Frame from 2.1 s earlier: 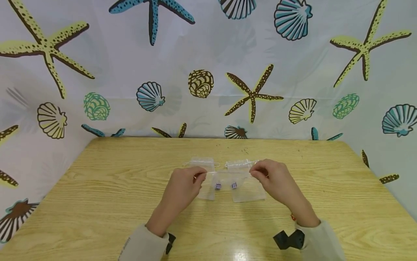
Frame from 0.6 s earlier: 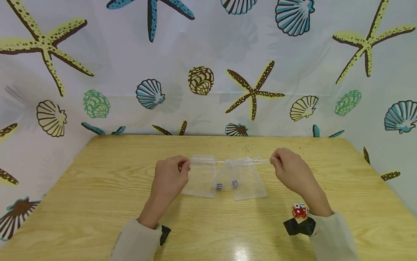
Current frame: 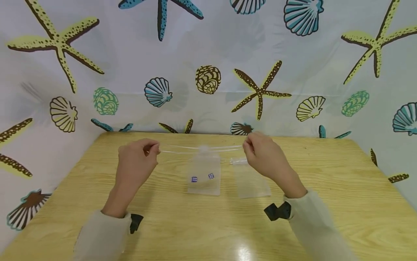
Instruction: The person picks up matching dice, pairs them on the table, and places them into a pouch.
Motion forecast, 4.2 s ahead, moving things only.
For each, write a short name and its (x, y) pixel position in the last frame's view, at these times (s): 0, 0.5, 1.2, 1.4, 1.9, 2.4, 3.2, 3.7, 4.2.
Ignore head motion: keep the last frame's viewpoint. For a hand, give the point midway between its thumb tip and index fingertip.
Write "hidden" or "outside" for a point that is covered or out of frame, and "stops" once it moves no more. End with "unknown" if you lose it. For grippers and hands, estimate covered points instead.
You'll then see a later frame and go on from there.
sheer pouch with two blue dice: (203, 167) (166, 177) (165, 168) (166, 168) (167, 169) (168, 169) (168, 164) stops
left hand: (154, 144) (121, 139) (133, 141) (137, 146) (146, 159) (149, 165) (152, 156) (185, 162) (192, 176)
right hand: (231, 146) (193, 150) (188, 146) (183, 152) (175, 165) (174, 167) (206, 166) (237, 167) (267, 170)

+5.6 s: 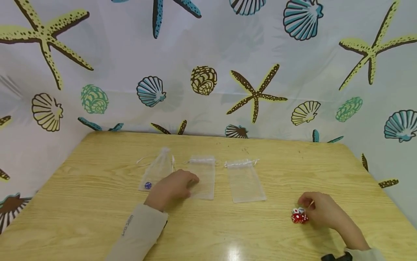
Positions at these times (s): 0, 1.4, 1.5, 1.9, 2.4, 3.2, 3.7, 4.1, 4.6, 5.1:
white die: (301, 210) (291, 199) (286, 199) (266, 203) (244, 214) (233, 226) stops
right hand: (282, 200) (269, 195) (265, 194) (247, 197) (229, 208) (220, 218) (231, 209) (252, 198) (274, 198) (277, 203)

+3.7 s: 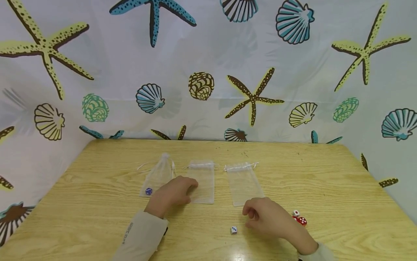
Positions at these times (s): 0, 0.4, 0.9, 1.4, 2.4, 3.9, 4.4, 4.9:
white die: (296, 213) (296, 213) (296, 213) (295, 214) (287, 208) (242, 230) stops
left hand: (185, 187) (184, 187) (184, 187) (184, 188) (185, 187) (185, 187) (181, 184) (181, 177)
right hand: (231, 212) (251, 201) (274, 200) (277, 205) (266, 203) (228, 222) (231, 220) (230, 201)

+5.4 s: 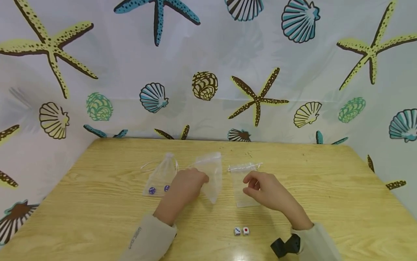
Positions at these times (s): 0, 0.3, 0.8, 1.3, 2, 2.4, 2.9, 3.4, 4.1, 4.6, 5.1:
sheer white drawstring pouch: (210, 176) (218, 176) (232, 181) (239, 182) (241, 182) (236, 186) (235, 185) (238, 182) (239, 177) stops
left hand: (194, 178) (199, 179) (211, 187) (216, 188) (206, 158) (213, 169) (213, 170) (217, 172) (219, 171) (226, 170) (218, 171)
right hand: (230, 181) (231, 174) (229, 176) (234, 173) (237, 171) (234, 174) (242, 163) (239, 165) (234, 171) (229, 172) (228, 171)

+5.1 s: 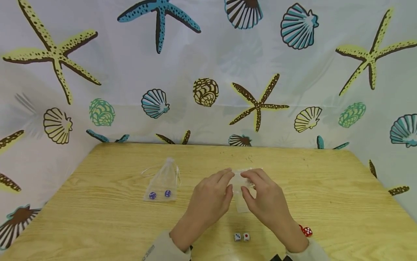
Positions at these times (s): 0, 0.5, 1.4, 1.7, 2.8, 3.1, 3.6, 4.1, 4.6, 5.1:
sheer white drawstring pouch: (238, 181) (237, 182) (231, 180) (229, 179) (229, 181) (229, 181) (230, 181) (231, 181) (231, 182) (234, 184)
white die: (246, 236) (246, 236) (246, 236) (246, 236) (246, 237) (247, 237) (247, 231) (245, 208) (238, 193) (236, 187)
left hand: (219, 175) (218, 176) (212, 173) (210, 173) (209, 174) (209, 174) (210, 174) (211, 176) (212, 177) (217, 179)
right hand: (228, 176) (228, 177) (232, 190) (232, 204) (233, 227) (234, 229) (234, 222) (231, 202) (224, 189) (223, 184)

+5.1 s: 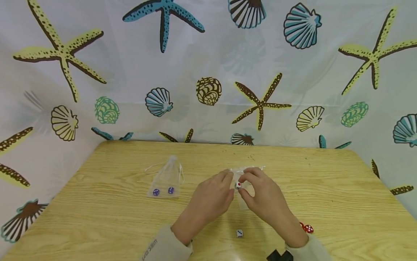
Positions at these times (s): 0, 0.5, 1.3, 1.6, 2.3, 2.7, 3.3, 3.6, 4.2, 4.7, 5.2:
white die: (240, 233) (240, 233) (240, 233) (240, 233) (240, 233) (240, 233) (240, 233) (240, 233) (241, 229) (244, 205) (235, 188)
right hand: (226, 182) (229, 181) (229, 182) (231, 182) (230, 207) (227, 216) (226, 223) (227, 226) (227, 220) (230, 199) (223, 184)

